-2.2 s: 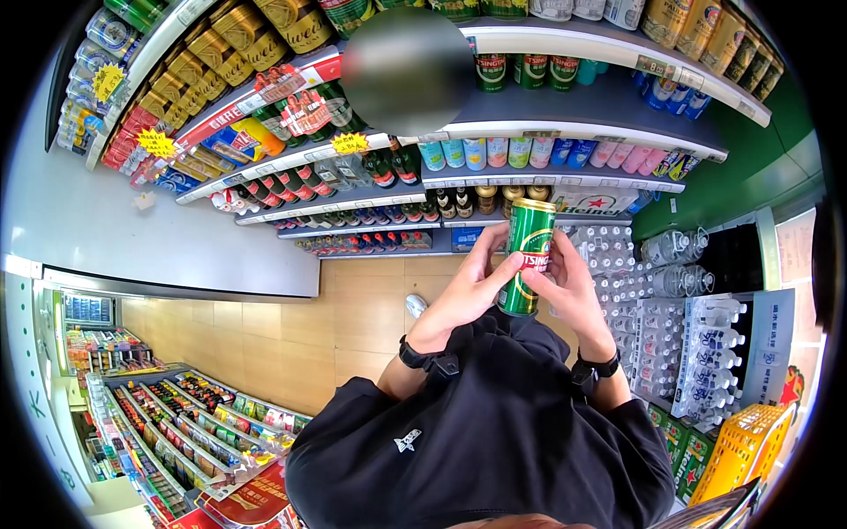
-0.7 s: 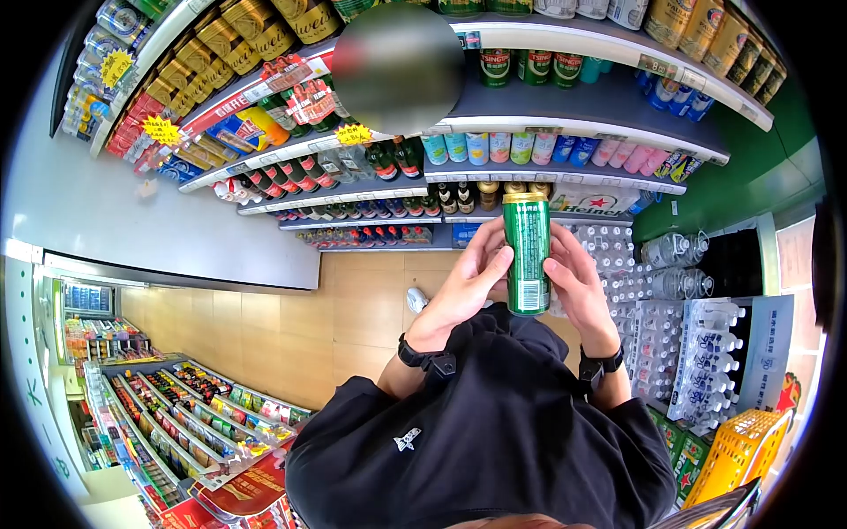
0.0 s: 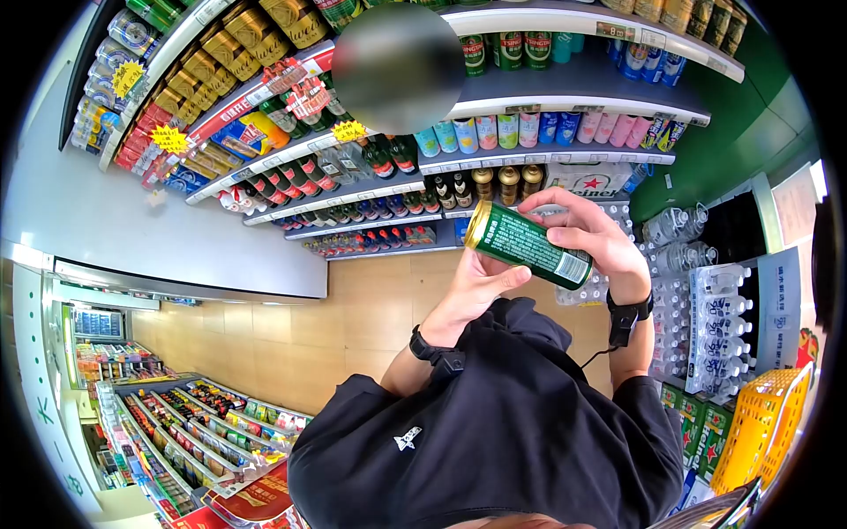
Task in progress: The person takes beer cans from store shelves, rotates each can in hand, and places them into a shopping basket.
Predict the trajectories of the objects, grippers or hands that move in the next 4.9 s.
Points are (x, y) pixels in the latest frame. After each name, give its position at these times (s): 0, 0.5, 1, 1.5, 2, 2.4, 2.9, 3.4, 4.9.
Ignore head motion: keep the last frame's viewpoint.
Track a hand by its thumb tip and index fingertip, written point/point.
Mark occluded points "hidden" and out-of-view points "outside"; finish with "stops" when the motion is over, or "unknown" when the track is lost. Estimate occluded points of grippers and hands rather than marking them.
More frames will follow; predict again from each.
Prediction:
green Tsingtao beer can: (529, 246) (540, 332) (591, 449) (641, 504) (707, 526) hidden (756, 474) (753, 472) hidden
left hand: (528, 275)/(519, 220) (538, 356)/(531, 296) (580, 448)/(587, 412) (628, 508)/(650, 481) (683, 523)/(696, 511) (727, 502)/(733, 495) (735, 501)/(745, 487) (740, 491)/(747, 481) (688, 484)/(696, 470)
right hand: (549, 235)/(525, 210) (563, 333)/(540, 300) (596, 472)/(611, 417) (634, 520)/(664, 485) outside/(723, 515) unknown

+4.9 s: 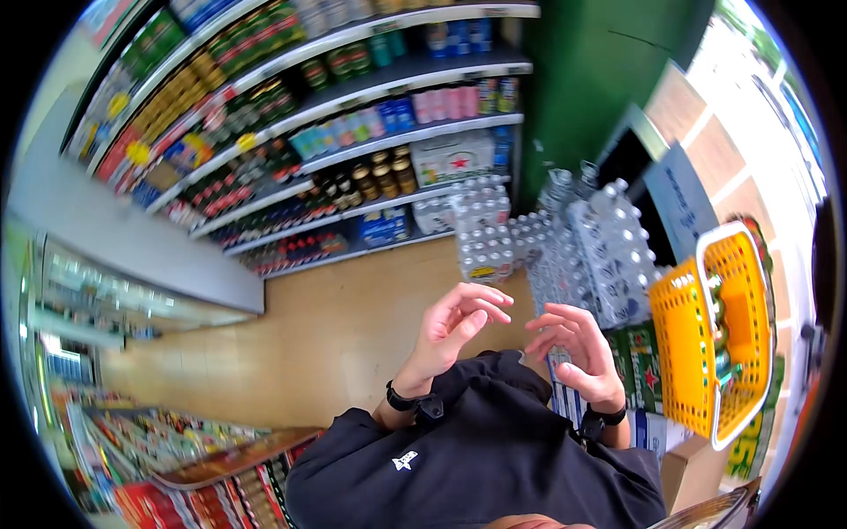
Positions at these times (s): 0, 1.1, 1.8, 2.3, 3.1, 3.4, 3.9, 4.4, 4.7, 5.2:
green Tsingtao beer can: (278, 95) (278, 95) (278, 95) (278, 95) (280, 95) (279, 94) (265, 126) (268, 128) (274, 122) (283, 125)
left hand: (484, 314)/(498, 302) (269, 233)/(274, 222) (263, 169)/(267, 161) (263, 132)/(260, 122) (265, 123)/(265, 117) (261, 127)/(264, 123) (251, 128)/(266, 122) (250, 123)/(267, 110) (259, 129)/(266, 116) (267, 143)/(268, 132)
right hand: (556, 372)/(550, 303) (318, 209)/(318, 182) (299, 139)/(297, 128) (287, 115)/(299, 99) (279, 105)/(289, 92) (277, 100)/(288, 89) (270, 125)/(276, 121) (288, 120)/(282, 135) (303, 112)/(295, 123) (313, 116)/(318, 112)

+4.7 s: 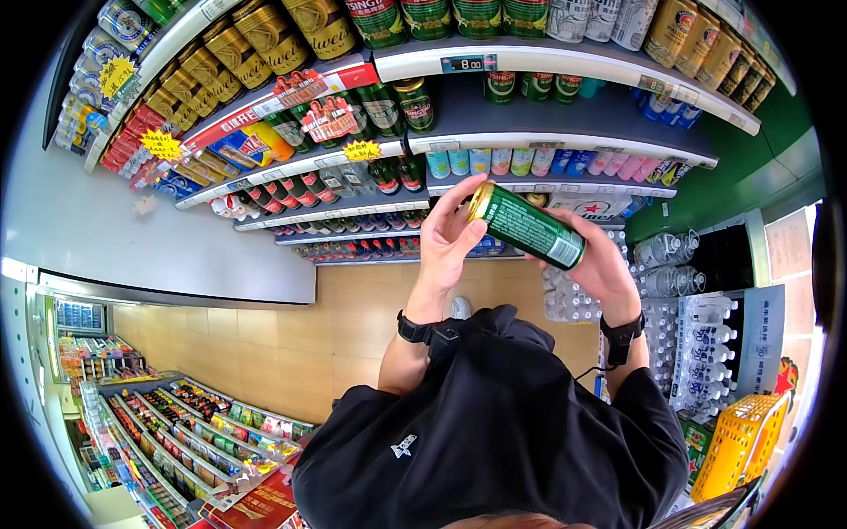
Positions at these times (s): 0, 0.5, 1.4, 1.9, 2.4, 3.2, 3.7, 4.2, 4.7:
green Tsingtao beer can: (527, 226) (563, 263) (591, 282) (590, 276) (585, 284) (612, 354) (549, 408) (504, 516) outside
left hand: (488, 225)/(480, 177) (517, 275)/(496, 227) (546, 295)/(527, 245) (552, 294)/(538, 245) (543, 287)/(533, 257) (609, 372)/(610, 335) (558, 428)/(548, 384) (467, 522)/(459, 493) outside/(424, 526)
right hand: (571, 216)/(536, 215) (618, 271)/(599, 235) (636, 296)/(629, 250) (629, 286)/(626, 252) (618, 299)/(615, 266) (623, 318)/(610, 301) (580, 448)/(582, 402) outside/(542, 503) outside

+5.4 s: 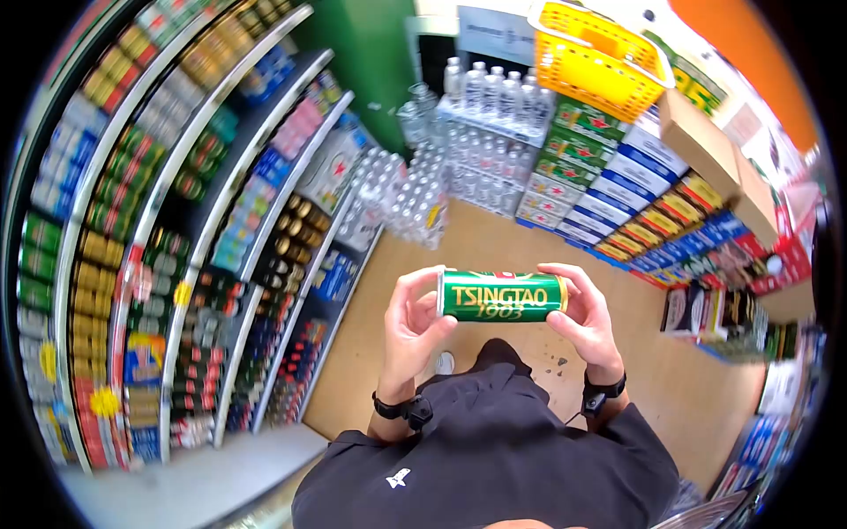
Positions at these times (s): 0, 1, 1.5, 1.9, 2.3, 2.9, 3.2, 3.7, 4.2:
green Tsingtao beer can: (503, 296) (664, 145) (654, 62) (624, 42) (614, 58) stops
left hand: (460, 320)/(439, 268) (653, 168)/(637, 129) (617, 70)/(613, 59) (592, 34)/(589, 26) (596, 42)/(593, 34) (596, 43)/(593, 35) (596, 36)/(595, 26) (583, 42)/(583, 37) (556, 117)/(548, 111)
right hand: (549, 315)/(545, 266) (672, 147)/(674, 132) (659, 53)/(657, 52) (622, 29)/(626, 41) (608, 47)/(622, 59) (606, 45)/(623, 58) (622, 33)/(630, 41) (655, 82)/(648, 68) (628, 132)/(616, 112)

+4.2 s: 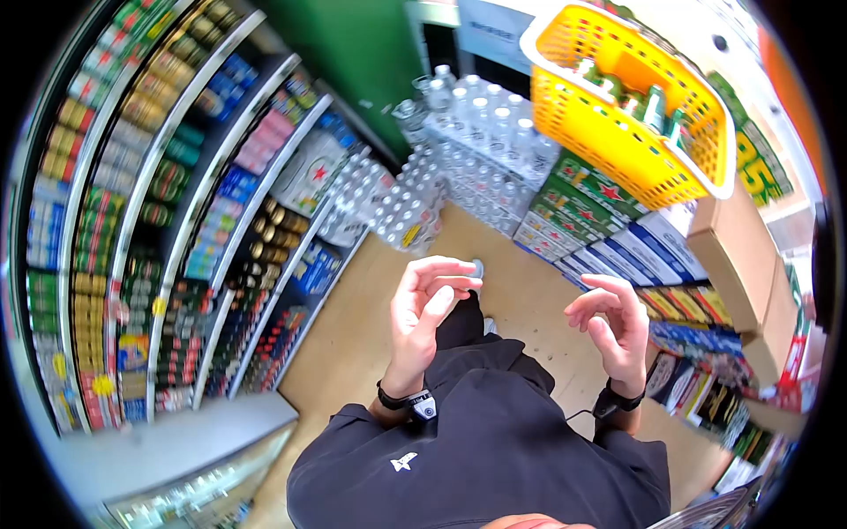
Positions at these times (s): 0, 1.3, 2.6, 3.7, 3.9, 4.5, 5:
green Tsingtao beer can: (143, 257) (143, 257) (148, 266) (167, 291) (173, 314) (183, 344) (187, 348)
left hand: (449, 290)/(452, 263) (188, 378)/(183, 366) (150, 310)/(152, 305) (152, 315)/(148, 308) (149, 325)/(147, 313) (174, 357)/(172, 343) (180, 364)/(179, 353)
right hand: (586, 320)/(586, 274) (203, 356)/(197, 339) (150, 276)/(145, 257) (167, 296)/(168, 285) (170, 312)/(177, 313) (185, 327)/(187, 325) (194, 346)/(188, 318)

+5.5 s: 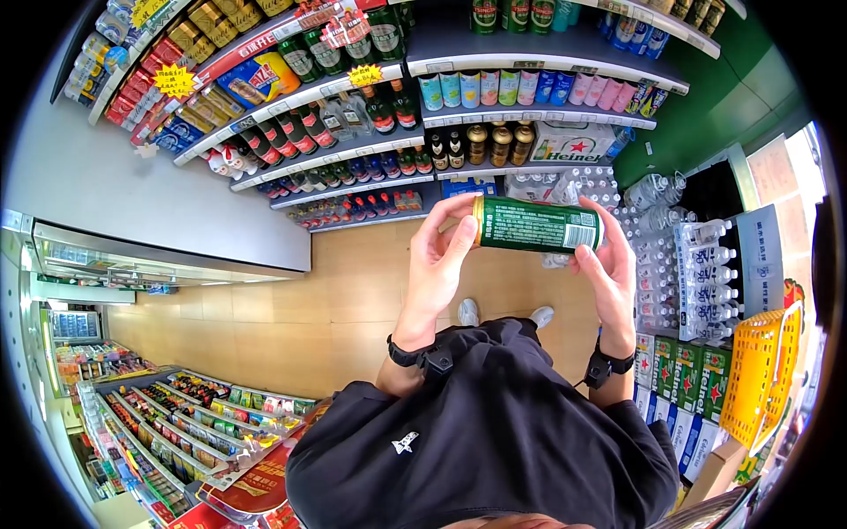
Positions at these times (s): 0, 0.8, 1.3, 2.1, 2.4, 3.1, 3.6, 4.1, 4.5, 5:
green Tsingtao beer can: (537, 225) (543, 230) (541, 267) (552, 225) (573, 230) (705, 354) (736, 429) (745, 439) (778, 423) (785, 377)
left hand: (474, 219)/(476, 197) (491, 240)/(489, 203) (533, 287)/(537, 255) (511, 247)/(491, 188) (530, 247)/(520, 189) (673, 366)/(700, 326) (707, 437)/(735, 412) (724, 429)/(741, 423) (764, 401)/(772, 399) (778, 371)/(782, 366)
right hand: (576, 249)/(585, 202) (595, 229)/(586, 213) (566, 232)/(559, 214) (597, 239)/(587, 210) (615, 247)/(610, 217) (722, 374)/(727, 357) (734, 440)/(752, 432) (745, 448)/(752, 438) (782, 430)/(783, 423) (792, 373)/(788, 377)

